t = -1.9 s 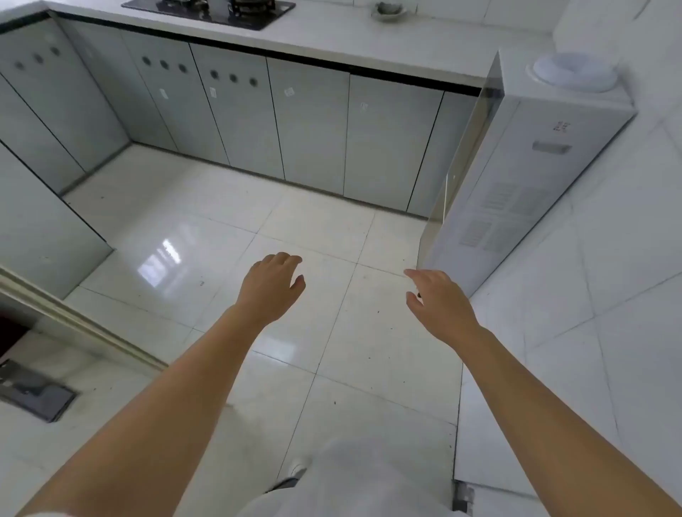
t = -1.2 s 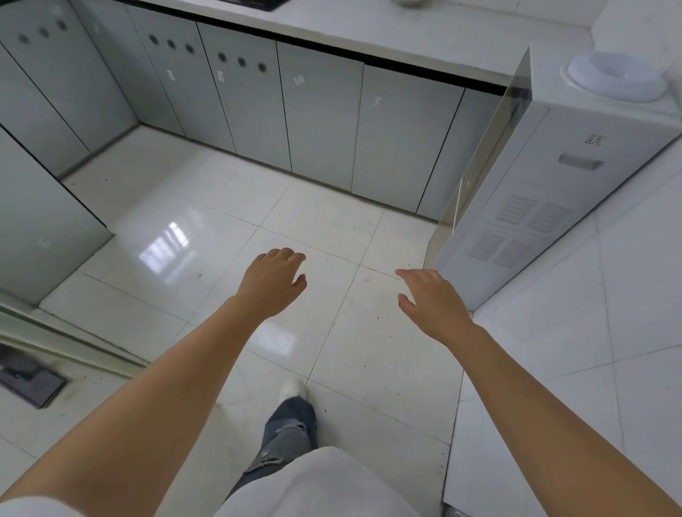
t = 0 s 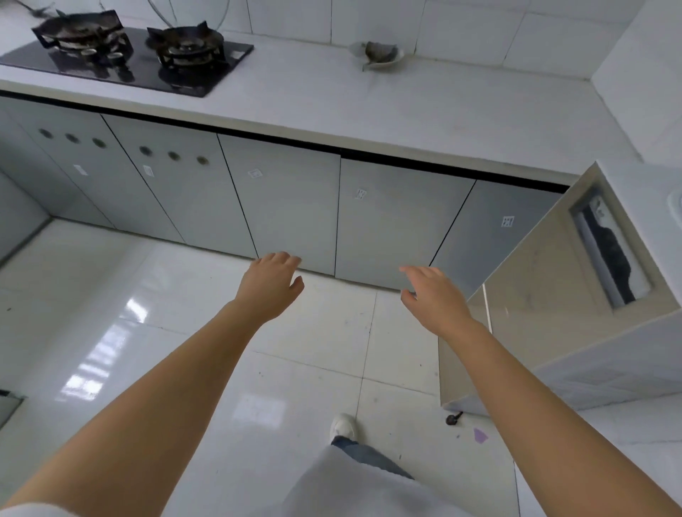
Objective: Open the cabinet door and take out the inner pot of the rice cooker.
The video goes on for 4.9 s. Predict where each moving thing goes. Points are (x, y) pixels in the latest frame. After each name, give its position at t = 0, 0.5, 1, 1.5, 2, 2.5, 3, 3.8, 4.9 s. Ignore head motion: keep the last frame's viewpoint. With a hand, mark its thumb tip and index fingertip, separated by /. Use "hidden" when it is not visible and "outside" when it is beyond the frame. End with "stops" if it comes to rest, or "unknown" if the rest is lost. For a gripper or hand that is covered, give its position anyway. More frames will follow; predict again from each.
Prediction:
grey cabinet door with black trim: (394, 224) (394, 224) (394, 224) (394, 224) (394, 224) (394, 224) (394, 224) (394, 224) (381, 227)
left hand: (298, 275)/(296, 259) (308, 194)/(307, 184) (303, 148)/(309, 144) (310, 156)/(319, 153) (306, 178)/(317, 172) (318, 213)/(326, 206) (325, 212)/(332, 204) (335, 151)/(346, 135) (332, 140)/(354, 131)
right hand: (406, 286)/(403, 264) (388, 203)/(386, 190) (358, 160)/(364, 151) (360, 167)/(369, 159) (345, 197)/(355, 188) (349, 235)/(357, 225) (353, 231)/(362, 222) (349, 179)/(358, 164) (358, 180)/(360, 163)

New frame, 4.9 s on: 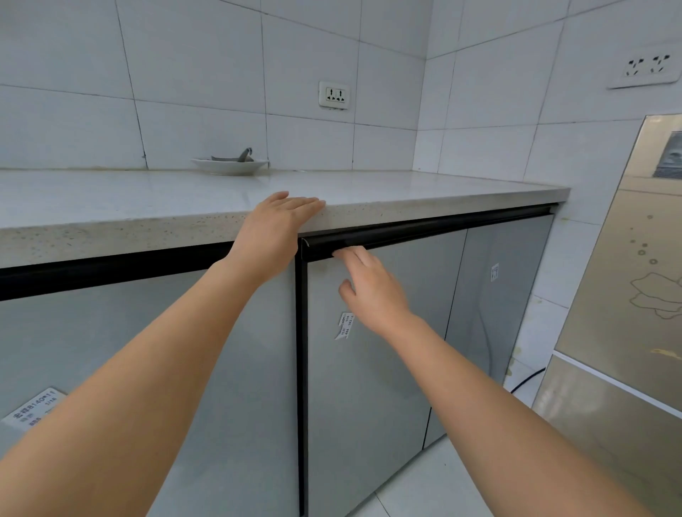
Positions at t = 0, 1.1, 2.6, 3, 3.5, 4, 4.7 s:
grey cabinet door with black trim: (375, 362) (436, 405) (544, 389) (552, 387) (575, 384) stops
left hand: (274, 225)/(314, 194) (376, 233)/(383, 203) (411, 241)/(411, 214) (409, 243)/(415, 212) (398, 334)/(401, 312) (354, 452)/(353, 430) (338, 427)/(329, 420)
right hand: (351, 279)/(336, 250) (482, 280)/(449, 268) (659, 312)/outside (647, 305)/(667, 261) (540, 376)/(529, 343) (485, 469)/(475, 440) (410, 432)/(408, 429)

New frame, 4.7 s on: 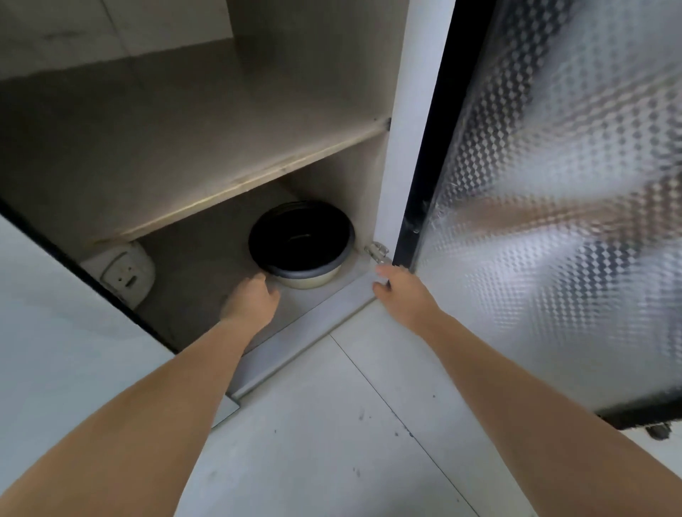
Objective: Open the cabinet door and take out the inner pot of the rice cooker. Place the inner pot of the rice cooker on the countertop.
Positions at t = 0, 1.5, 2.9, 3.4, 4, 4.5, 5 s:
black rice cooker inner pot: (302, 242) (309, 273) hidden hidden hidden hidden hidden
right hand: (378, 283)/(374, 277) (348, 279)/(364, 271) unknown

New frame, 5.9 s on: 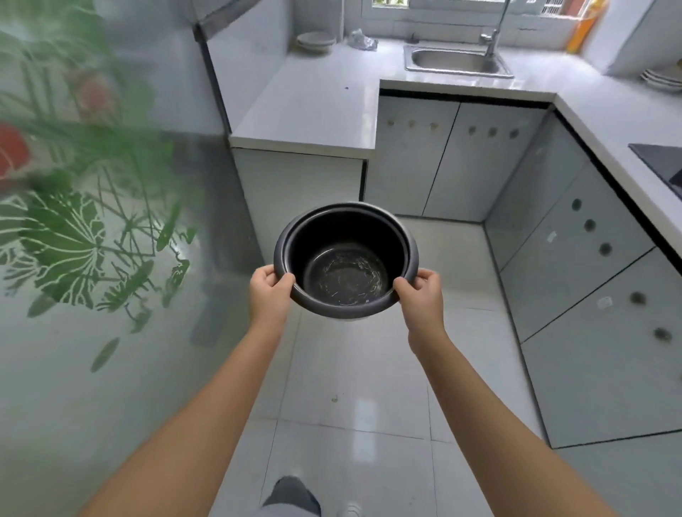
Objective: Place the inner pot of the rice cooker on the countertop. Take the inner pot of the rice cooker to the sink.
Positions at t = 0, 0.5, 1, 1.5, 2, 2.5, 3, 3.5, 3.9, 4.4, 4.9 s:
black rice cooker inner pot: (346, 260) (308, 192) (305, 137) (307, 91) (304, 69) (302, 79) (303, 88) stops
left hand: (288, 276)/(285, 270) (260, 205)/(258, 200) (262, 142)/(260, 133) (274, 95)/(271, 90) (275, 71)/(273, 64) (276, 78)/(274, 77) (278, 87)/(275, 86) (278, 84)/(271, 85) (296, 64)/(291, 53) (372, 87)/(379, 76) (422, 105)/(433, 94)
right hand: (396, 281)/(407, 273) (344, 199)/(353, 192) (335, 142)/(342, 134) (336, 91)/(340, 85) (329, 69)/(333, 62) (325, 75)/(328, 70) (325, 86)/(329, 80) (325, 82)/(332, 86) (350, 81)/(355, 77) (426, 107)/(432, 99) (478, 135)/(489, 125)

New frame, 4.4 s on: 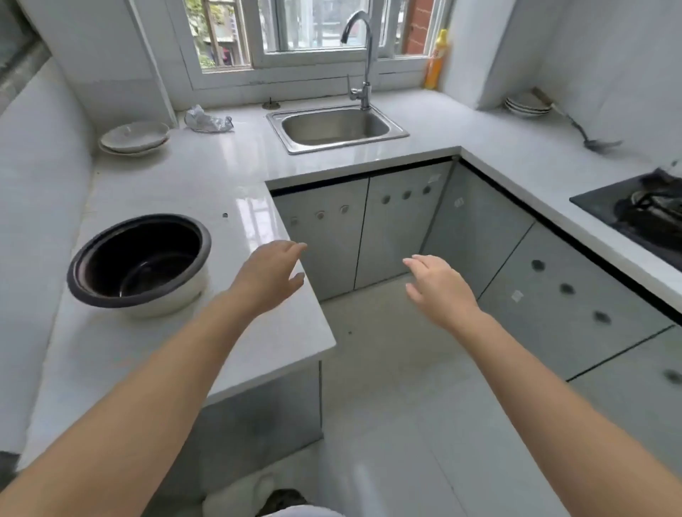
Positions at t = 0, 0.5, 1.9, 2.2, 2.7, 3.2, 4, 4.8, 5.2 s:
black rice cooker inner pot: (142, 264) (142, 264) (142, 264) (142, 264) (142, 264) (142, 264) (148, 268) (174, 221) (236, 180)
left hand: (303, 269)/(304, 240) (405, 280)/(408, 252) (373, 163)/(365, 152) (338, 163)/(325, 152) (248, 216)/(224, 209) (190, 279)/(153, 284) (149, 288)/(131, 306) (166, 246)/(160, 246) (219, 200)/(214, 197)
right hand: (410, 280)/(407, 256) (527, 322)/(525, 292) (430, 152)/(423, 136) (384, 144)/(372, 133) (278, 168)/(257, 158) (211, 201)/(185, 196) (164, 223)/(156, 224) (199, 183)/(194, 187) (267, 153)/(261, 154)

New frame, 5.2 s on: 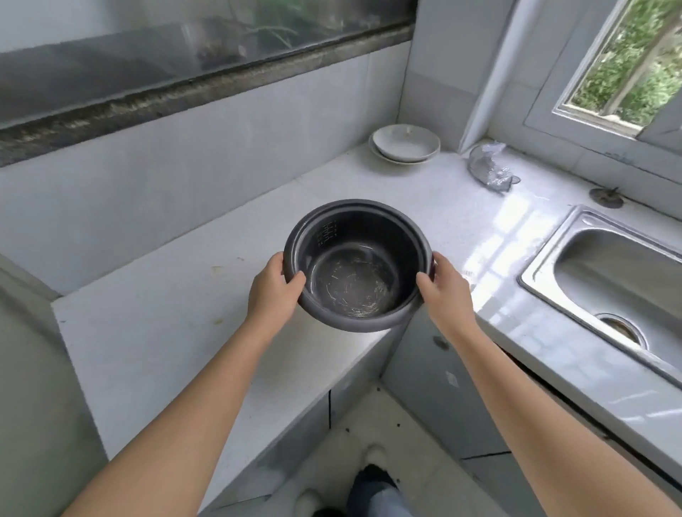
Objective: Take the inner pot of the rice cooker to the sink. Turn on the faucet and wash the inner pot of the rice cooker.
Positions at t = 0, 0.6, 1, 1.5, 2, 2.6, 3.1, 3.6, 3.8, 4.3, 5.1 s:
black rice cooker inner pot: (358, 265) (556, 329) outside outside outside outside (653, 337) (644, 334) (642, 333) (644, 333) (649, 334)
left hand: (299, 273)/(300, 265) (496, 320)/(504, 316) (637, 385)/(645, 378) (680, 374)/(677, 368) outside (660, 284)/(680, 278) (622, 309)/(628, 301) (613, 305)/(617, 297) (611, 302)/(610, 291) (613, 305)/(603, 287) (612, 304)/(612, 289)
right hand: (424, 273)/(416, 267) (674, 389)/(664, 367) outside outside outside outside outside outside outside outside outside

